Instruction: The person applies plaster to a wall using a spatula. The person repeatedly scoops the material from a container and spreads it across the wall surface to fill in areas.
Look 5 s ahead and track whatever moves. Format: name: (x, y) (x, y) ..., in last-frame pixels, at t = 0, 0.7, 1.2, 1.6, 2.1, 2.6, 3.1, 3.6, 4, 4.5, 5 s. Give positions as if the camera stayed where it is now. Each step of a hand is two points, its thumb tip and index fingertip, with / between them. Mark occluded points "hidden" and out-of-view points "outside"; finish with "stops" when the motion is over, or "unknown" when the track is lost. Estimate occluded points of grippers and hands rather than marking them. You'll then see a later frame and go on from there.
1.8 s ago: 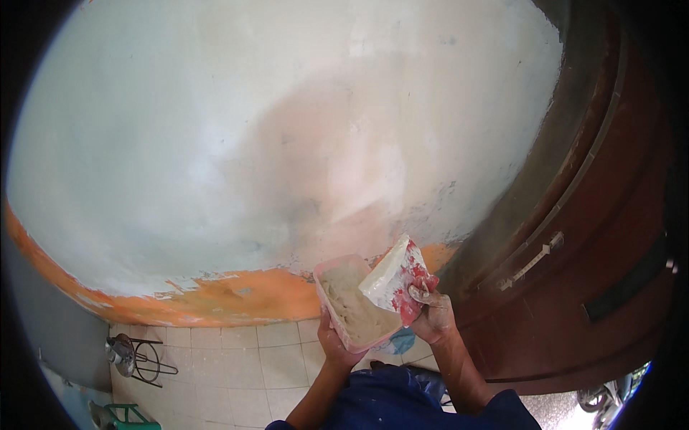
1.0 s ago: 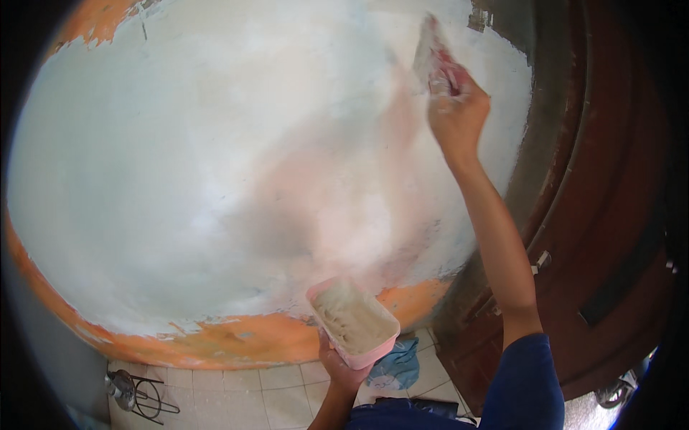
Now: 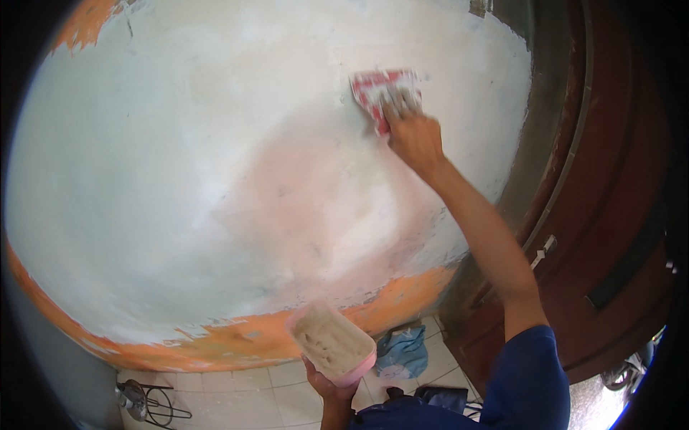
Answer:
red plastic spatula: (382, 95) (371, 89) (400, 141) (375, 137) (400, 73) (405, 185) (392, 150) (419, 67) (390, 194) (409, 79) (421, 169)
pink plaster tub: (332, 343) (319, 349) (313, 349) (316, 352) (310, 351) (313, 345) (318, 346) (323, 347) (323, 350) (322, 352) (317, 347)
left hand: (305, 351)/(321, 330) (295, 359)/(310, 339) (290, 359)/(305, 337) (290, 361)/(305, 339) (287, 362)/(301, 341) (289, 355)/(304, 333) (297, 358)/(310, 336) (300, 359)/(314, 337) (301, 363)/(315, 341) (298, 364)/(312, 342) (292, 360)/(308, 338)
right hand: (399, 127)/(386, 102) (382, 127)/(374, 100) (408, 161)/(404, 142) (384, 165)/(374, 141) (409, 115)/(404, 92) (420, 202)/(409, 180) (405, 180)/(393, 155) (429, 103)/(419, 85) (398, 213)/(390, 196) (424, 109)/(413, 88) (431, 181)/(424, 162)

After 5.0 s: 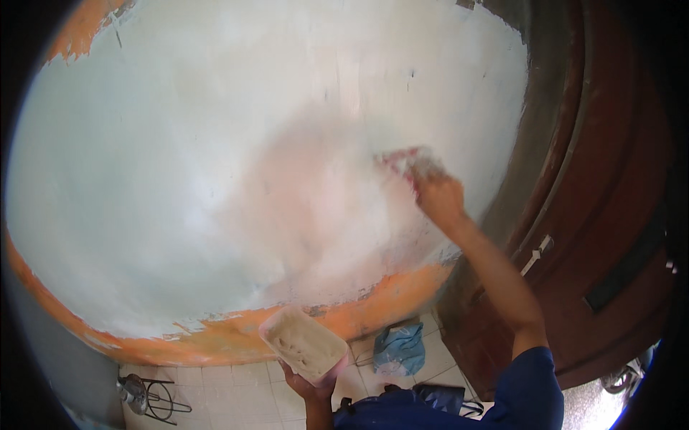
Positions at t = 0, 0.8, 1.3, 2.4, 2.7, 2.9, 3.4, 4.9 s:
red plastic spatula: (409, 168) (424, 136) (405, 170) (367, 112) (345, 104) (359, 216) (389, 84) (422, 56)
pink plaster tub: (305, 344) (316, 342) (319, 345) (293, 355) (297, 357) (296, 353) (302, 356) (317, 349)
left hand: (280, 357)/(296, 335) (292, 351)/(307, 330) (297, 359)/(310, 338) (274, 366)/(287, 344) (274, 368)/(286, 347) (275, 367)/(288, 345) (280, 367)/(292, 348) (293, 361)/(308, 340)
right hand: (420, 180)/(412, 160) (443, 158)/(435, 139) (412, 191)/(406, 171) (383, 142)/(376, 133) (350, 143)/(345, 126) (362, 239)/(353, 225) (405, 112)/(396, 95) (436, 79)/(428, 66)

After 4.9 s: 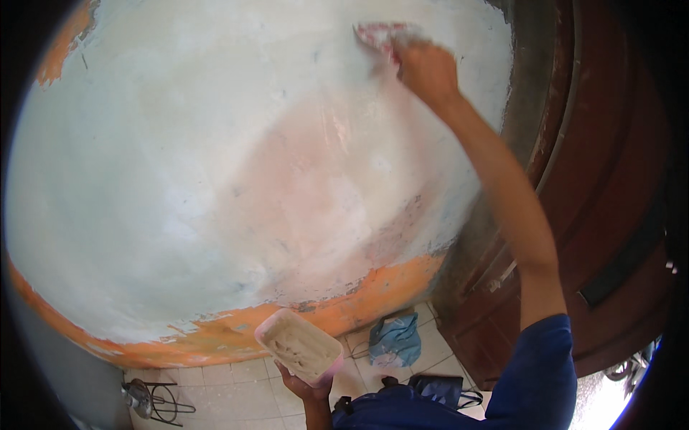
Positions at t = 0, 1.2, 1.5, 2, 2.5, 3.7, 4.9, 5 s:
red plastic spatula: (390, 40) (386, 194) (386, 24) (386, 213) (356, 43) (350, 248) outside (368, 49)
pink plaster tub: (299, 347) (296, 346) (304, 351) (295, 347) (292, 346) (284, 353) (278, 363) (274, 364)
left hand: (277, 360)/(291, 338) (275, 357)/(288, 335) (280, 365)/(293, 342) (275, 366)/(287, 342) (271, 359)/(284, 337) (264, 366)/(277, 345) (258, 376)/(272, 354) (255, 377)/(268, 355)
right hand: (407, 63)/(396, 50) (400, 213)/(389, 196) (403, 45)/(391, 24) (386, 212)/(381, 202) (367, 80)/(362, 57) (349, 260)/(345, 243) (385, 26)/(377, 5) (371, 85)/(368, 66)

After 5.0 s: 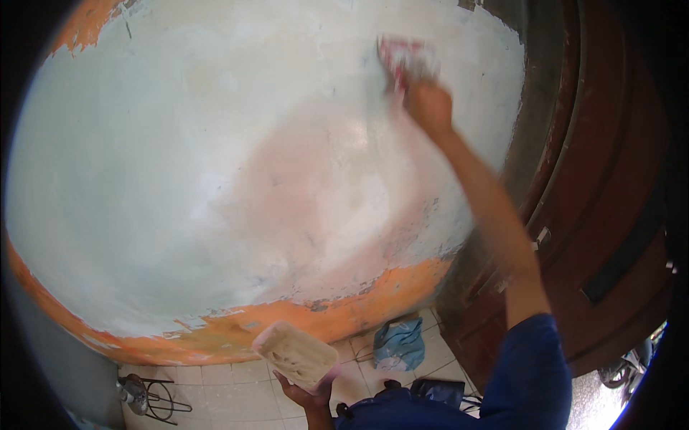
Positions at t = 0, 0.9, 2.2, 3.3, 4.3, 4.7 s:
red plastic spatula: (406, 59) (374, 213) (398, 325) (390, 330) (440, 200) (520, 130)
pink plaster tub: (296, 357) (304, 344) (362, 339) (384, 338) (365, 328) (362, 324)
left hand: (276, 370)/(290, 348) (286, 360)/(291, 339) (333, 346)/(349, 328) (351, 338)/(365, 324) (339, 334)/(353, 317) (358, 336)/(344, 319)
right hand: (407, 92)/(405, 75) (371, 233)/(365, 218) (403, 312)/(401, 308) (391, 328)/(388, 325) (446, 210)/(445, 195) (519, 139)/(523, 129)

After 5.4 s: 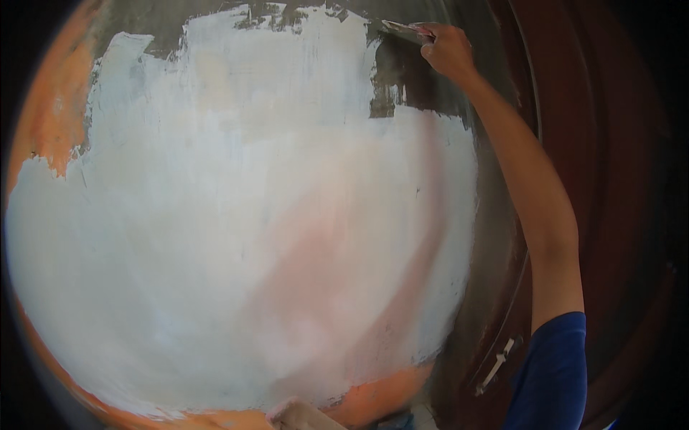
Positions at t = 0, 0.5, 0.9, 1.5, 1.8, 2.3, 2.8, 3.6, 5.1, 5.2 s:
red plastic spatula: (409, 31) (404, 58) (406, 70) (412, 129) (404, 37) (393, 123) (383, 92) (388, 95) (393, 122) (394, 129)
pink plaster tub: (305, 417) (332, 406) (330, 411) (328, 419) (332, 421) (323, 424) outside outside (318, 429) outside
left hand: outside/(309, 425) outside/(336, 419) unknown
right hand: (428, 44)/(418, 25) (418, 79)/(402, 63) (425, 87)/(408, 66) (427, 159)/(411, 144) (420, 60)/(405, 44) (417, 139)/(397, 122) (392, 127)/(379, 110) (415, 108)/(393, 95) (413, 130)/(392, 116) (418, 143)/(395, 130)

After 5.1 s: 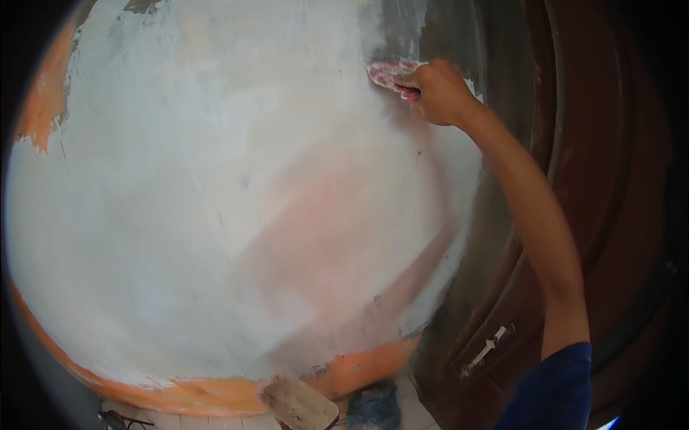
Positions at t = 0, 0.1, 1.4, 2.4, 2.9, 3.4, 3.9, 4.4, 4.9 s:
red plastic spatula: (395, 76) (396, 85) (388, 73) (424, 45) (394, 33) outside (413, 1) (390, 35) outside
pink plaster tub: (299, 404) (299, 405) (302, 408) (298, 394) (292, 395) (280, 395) (280, 396) (280, 396) (270, 395)
left hand: (278, 421)/(288, 401) (275, 420)/(291, 400) (282, 424)/(294, 409) (278, 411)/(291, 397) (278, 418)/(292, 403) (277, 422)/(284, 406) (263, 422)/(274, 403) (270, 426)/(281, 407) (266, 427)/(276, 410)
right hand: (417, 87)/(394, 70) (422, 103)/(397, 86) (413, 93)/(395, 78) (440, 62)/(424, 43) (406, 51)/(398, 40) outside (430, 15)/(417, 1) (415, 45)/(398, 34) (393, 24)/(380, 7)

